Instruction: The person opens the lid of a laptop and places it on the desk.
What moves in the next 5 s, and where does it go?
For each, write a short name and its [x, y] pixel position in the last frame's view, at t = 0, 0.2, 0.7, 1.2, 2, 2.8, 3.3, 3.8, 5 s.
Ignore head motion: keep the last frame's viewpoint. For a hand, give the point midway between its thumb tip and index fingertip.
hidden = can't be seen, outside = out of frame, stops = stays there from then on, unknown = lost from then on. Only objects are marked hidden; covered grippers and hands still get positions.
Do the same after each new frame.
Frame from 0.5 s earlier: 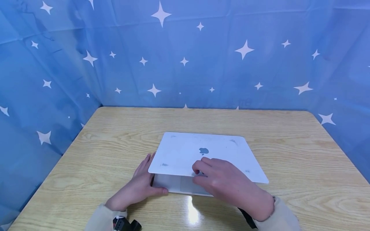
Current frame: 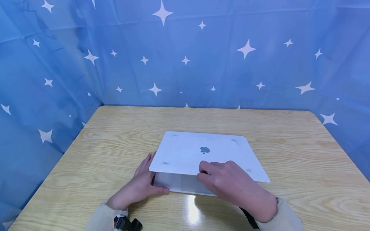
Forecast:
silver Apple laptop: [207, 161] [207, 161] [207, 161] [207, 161] [206, 160] [206, 160] [203, 161] [202, 160] [204, 154]
right hand: [213, 177] [215, 175] [213, 169] [211, 163] [209, 155] [210, 146] [210, 137] [209, 133] [210, 117]

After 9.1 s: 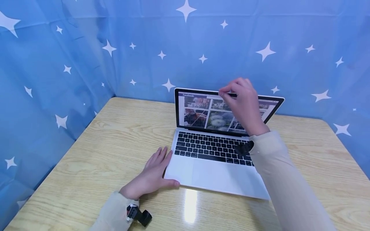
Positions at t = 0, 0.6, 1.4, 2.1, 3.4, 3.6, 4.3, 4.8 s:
right hand: [224, 92] [225, 91] [226, 86] [224, 87] [221, 85] [218, 84] stops

